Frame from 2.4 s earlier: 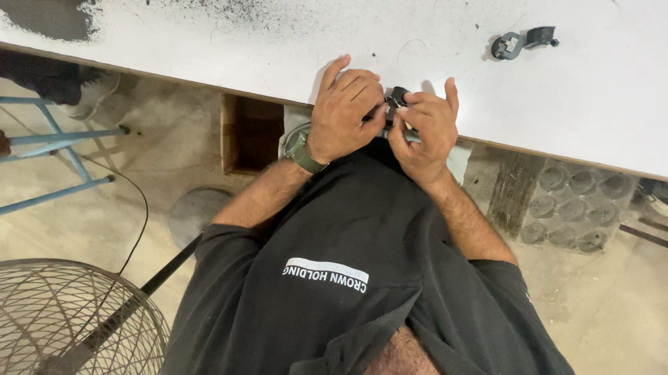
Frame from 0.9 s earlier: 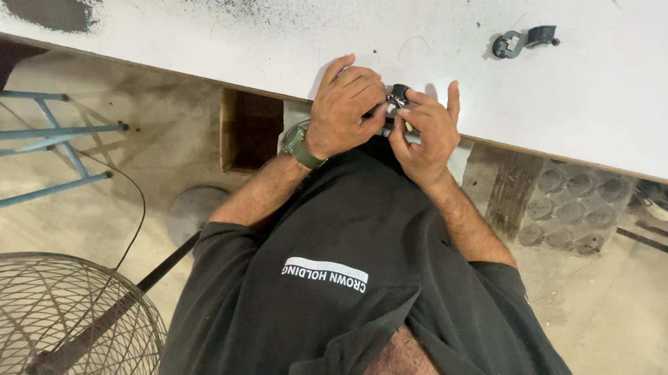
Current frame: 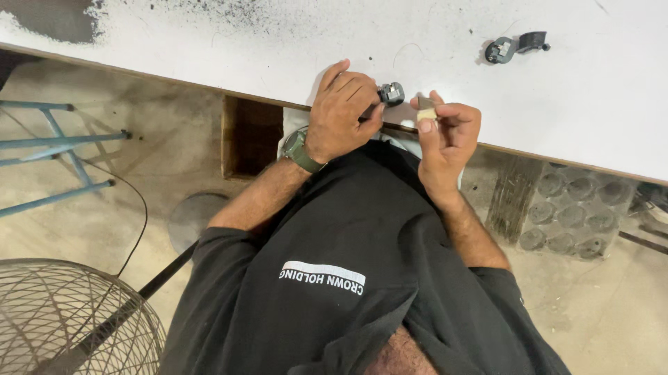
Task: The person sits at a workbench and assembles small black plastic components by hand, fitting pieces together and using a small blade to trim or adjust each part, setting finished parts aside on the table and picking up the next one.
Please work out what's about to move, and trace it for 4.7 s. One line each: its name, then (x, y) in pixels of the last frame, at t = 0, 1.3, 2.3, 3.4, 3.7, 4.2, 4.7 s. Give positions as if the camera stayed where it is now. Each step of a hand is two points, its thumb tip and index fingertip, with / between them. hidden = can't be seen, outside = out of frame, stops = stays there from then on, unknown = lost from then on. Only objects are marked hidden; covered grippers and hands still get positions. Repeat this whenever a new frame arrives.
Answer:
small blade with tape-wrapped handle: (426, 110) (426, 120) (413, 149) (409, 159) (408, 158) (465, 105) (463, 100)
black plastic component with metal insert: (391, 94) (392, 94) (399, 92) (399, 92) (399, 92) (399, 92) (410, 99)
left hand: (378, 106)/(373, 104) (375, 104)/(372, 104) (411, 148)/(411, 132) (411, 159)/(409, 142) (410, 157)/(409, 139) (365, 95)/(358, 80) (389, 110)/(405, 70)
right hand: (424, 120)/(440, 110) (432, 130)/(445, 118) (437, 142)/(409, 140) (436, 151)/(410, 152) (435, 150)/(406, 148) (453, 116)/(476, 103) (398, 118)/(413, 89)

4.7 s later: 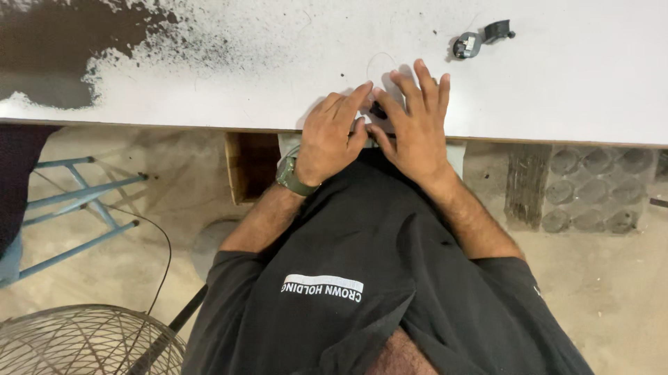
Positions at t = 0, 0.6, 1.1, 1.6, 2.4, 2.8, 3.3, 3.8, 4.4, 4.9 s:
black plastic component with metal insert: (378, 108) outside hidden hidden hidden hidden hidden hidden hidden hidden
black plastic component with metal insert: (467, 45) (455, 52) outside outside hidden hidden hidden hidden hidden hidden
black plastic component with knob: (498, 31) (477, 23) outside outside hidden hidden hidden hidden hidden hidden
left hand: (363, 121)/(368, 82) (361, 115)/(361, 92) (371, 110)/(373, 86) (380, 104)/(383, 80) (379, 107)/(380, 89) (377, 110)/(376, 91) (366, 109)/(363, 91) (391, 105)/(393, 66) (242, 115)/(227, 96) (280, 118)/(269, 91)
right hand: (376, 125)/(383, 97) (438, 62)/(465, 33) unknown

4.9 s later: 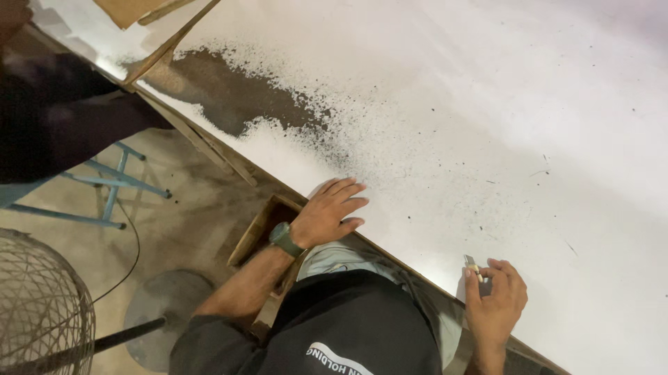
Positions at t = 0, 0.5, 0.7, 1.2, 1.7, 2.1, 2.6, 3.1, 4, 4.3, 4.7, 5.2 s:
small blade with tape-wrapped handle: (473, 269) (478, 229) (476, 199) (467, 198) (463, 198) (458, 197) (461, 200) (457, 199) (455, 201) (455, 201) (467, 207) (468, 208)
left hand: (360, 222)/(364, 202) (350, 188)/(348, 182) (361, 187)/(357, 184) (362, 187)/(358, 184) (361, 185)/(358, 182) (363, 184)/(359, 181) (361, 185)/(357, 183) (358, 182)/(354, 183) (357, 183)/(353, 182) (388, 199)/(387, 191) (559, 362)/outside (499, 326)/(521, 324)
right hand: (468, 272)/(480, 274) (479, 234)/(487, 233) (479, 205)/(485, 202) (472, 202)/(480, 198) (467, 201)/(476, 198) (463, 200)/(473, 198) (465, 200)/(475, 197) (463, 199)/(473, 196) (459, 203)/(469, 198) (460, 204)/(470, 200) (470, 207)/(479, 202) (473, 209)/(481, 201)

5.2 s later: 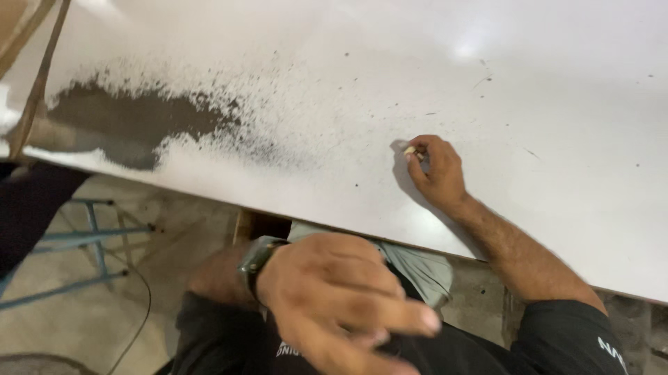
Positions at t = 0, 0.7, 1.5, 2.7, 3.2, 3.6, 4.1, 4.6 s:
small blade with tape-wrapped handle: (410, 150) (389, 157) (374, 198) (402, 184) (393, 183) (400, 188) (393, 187) (392, 189)
left hand: (381, 341)/(395, 338) (370, 219)/(360, 211) (399, 270)/(395, 246) (414, 246)/(407, 240) (409, 244)/(401, 228) (409, 250)/(406, 226) (409, 251)/(402, 234) (409, 250)/(403, 235)
right hand: (409, 155)/(413, 143) (397, 170)/(393, 163) (382, 217)/(371, 198) (406, 214)/(399, 188) (393, 207)/(395, 182) (394, 216)/(399, 188) (395, 213)/(395, 193) (395, 213)/(394, 194)

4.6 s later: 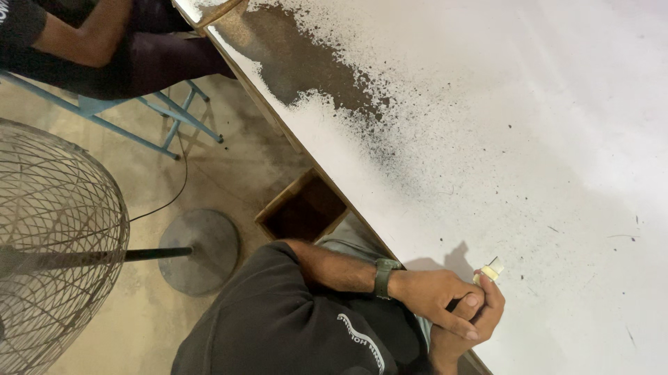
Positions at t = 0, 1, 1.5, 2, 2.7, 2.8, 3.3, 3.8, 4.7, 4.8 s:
small blade with tape-wrapped handle: (488, 272) (484, 268) (484, 269) (484, 268) (484, 268) (484, 268) (485, 268) (485, 267) (519, 302) (508, 300)
left hand: (467, 338)/(461, 318) (469, 337)/(456, 318) (469, 336)/(456, 317) (467, 336)/(456, 318) (468, 337)/(455, 317) (467, 337)/(454, 317) (468, 338)/(458, 319) (469, 336)/(455, 316) (380, 124)/(376, 129) (381, 123)/(375, 130)
right hand: (477, 295)/(484, 277) (476, 294)/(482, 278) (477, 294)/(483, 278) (476, 294)/(482, 277) (476, 294)/(484, 278) (477, 294)/(483, 278) (477, 295)/(483, 278) (477, 292)/(483, 276) (514, 312)/(526, 307) (503, 303)/(512, 299)

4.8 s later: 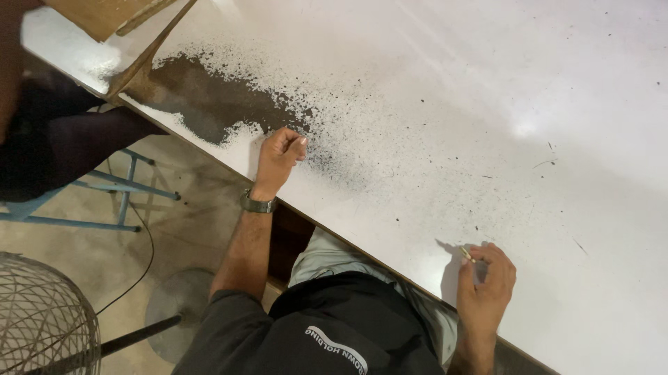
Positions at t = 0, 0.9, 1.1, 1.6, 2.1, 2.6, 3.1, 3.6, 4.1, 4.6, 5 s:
small blade with tape-wrapped handle: (470, 255) (476, 257) (480, 257) (460, 254) (447, 242) (443, 242) (424, 259) (427, 260) (425, 261) (424, 263) (419, 262)
black plastic component with metal insert: hidden (306, 113) (307, 111) (414, 226) (426, 239) stops
left hand: (308, 135)/(305, 142) (298, 114)/(281, 103) (313, 86)/(298, 87) (413, 236)/(415, 218) (418, 246)/(427, 219) (412, 248)/(416, 241) (409, 247)/(411, 242) (411, 249)/(414, 245) (415, 253)/(415, 250) (411, 245)/(411, 241) (410, 244)/(412, 240)
right hand: (467, 259)/(472, 253) (470, 265)/(486, 257) (475, 267)/(490, 258) (463, 274)/(456, 262) (424, 256)/(441, 244) (422, 256)/(439, 250) (421, 265)/(428, 259) (425, 260)/(431, 256) (422, 260)/(427, 256) (422, 260)/(426, 257) (416, 263)/(421, 261)

